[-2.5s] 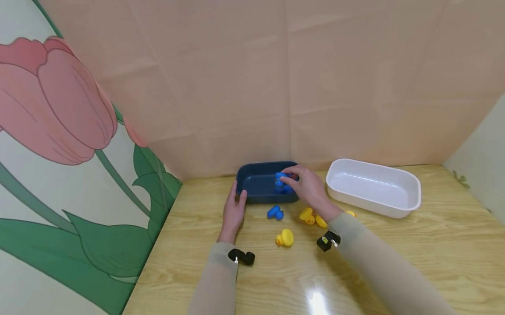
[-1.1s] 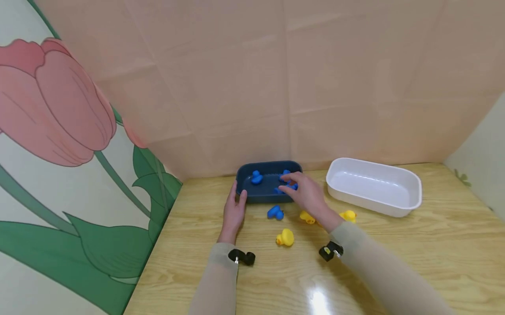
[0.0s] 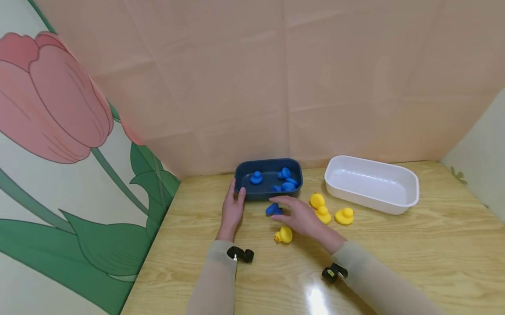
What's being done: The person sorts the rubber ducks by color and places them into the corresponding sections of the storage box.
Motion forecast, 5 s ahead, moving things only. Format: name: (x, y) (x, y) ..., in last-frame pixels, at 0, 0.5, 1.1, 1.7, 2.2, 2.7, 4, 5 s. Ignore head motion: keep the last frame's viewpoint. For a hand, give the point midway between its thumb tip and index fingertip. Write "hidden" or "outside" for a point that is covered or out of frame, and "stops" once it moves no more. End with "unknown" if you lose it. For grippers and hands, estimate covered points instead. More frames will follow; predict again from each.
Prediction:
blue rubber duck: (273, 210) (273, 210) (271, 213) (272, 213) (271, 198) (276, 182) (270, 178) (270, 178)
right hand: (280, 208) (279, 210) (278, 214) (278, 212) (279, 198) (285, 181) (290, 173) (309, 173)

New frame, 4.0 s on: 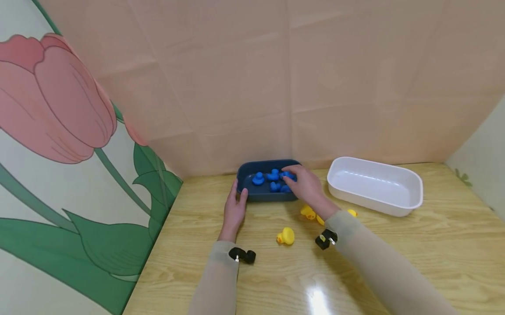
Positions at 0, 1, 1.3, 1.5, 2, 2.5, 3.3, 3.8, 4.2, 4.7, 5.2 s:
white plastic tray: (375, 186) (375, 186) (375, 186) (375, 186) (375, 186) (375, 186) (375, 186) (375, 186) (374, 185) (372, 184) (364, 182)
right hand: (292, 174) (311, 174) (320, 178) (327, 178) (348, 180) (374, 184) (412, 191) (427, 193) (424, 193) (425, 191) (416, 184)

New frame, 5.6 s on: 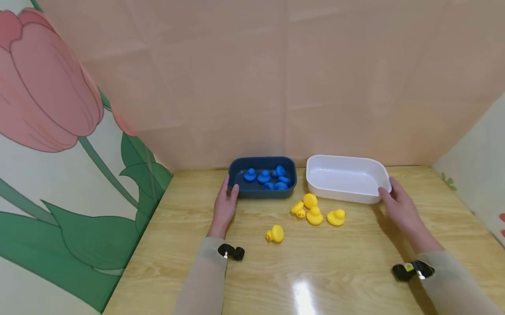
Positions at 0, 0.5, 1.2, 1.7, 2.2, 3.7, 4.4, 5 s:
white plastic tray: (348, 179) (337, 177) stops
yellow rubber duck: (275, 234) (275, 234) (275, 234) (275, 234) (275, 234) (275, 234) (275, 233) (279, 221)
left hand: (241, 179) (241, 180) (240, 179) (237, 179) (233, 180) (287, 231) (287, 233) (290, 221)
right hand: (395, 181) (385, 176) stops

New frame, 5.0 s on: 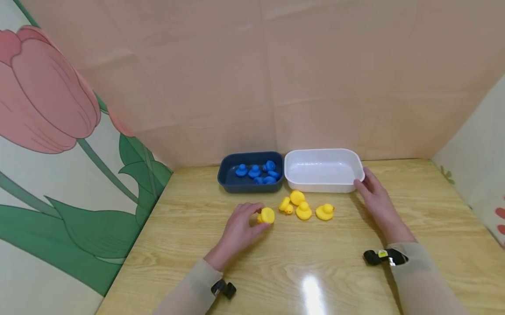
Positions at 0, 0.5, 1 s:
yellow rubber duck: (267, 216) (269, 196) (274, 180)
left hand: (277, 216) (280, 196) (285, 179)

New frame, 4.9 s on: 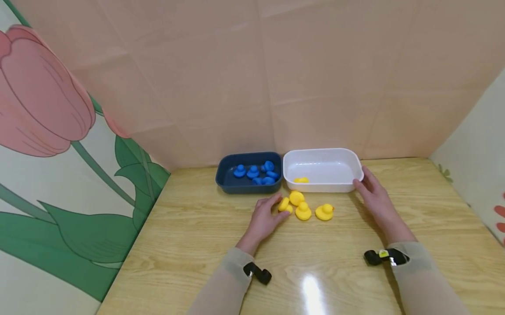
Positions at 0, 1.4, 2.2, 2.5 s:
yellow rubber duck: (285, 206) (284, 198) (292, 176) (296, 170)
left hand: (294, 202) (297, 197) (304, 175) (309, 168)

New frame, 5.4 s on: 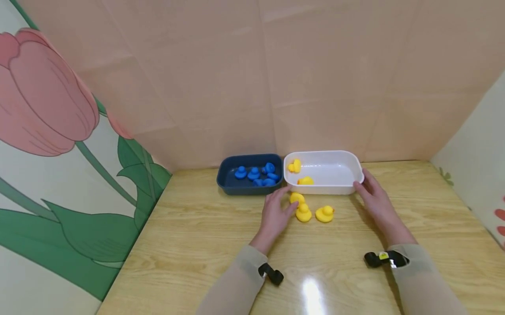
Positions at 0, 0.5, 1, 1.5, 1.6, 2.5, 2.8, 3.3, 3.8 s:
yellow rubber duck: (297, 199) (297, 199) (297, 199) (296, 202) (296, 202) (294, 199) (293, 196) (294, 185) (296, 172)
left hand: (304, 194) (303, 197) (304, 199) (305, 201) (305, 202) (303, 200) (303, 197) (302, 185) (305, 171)

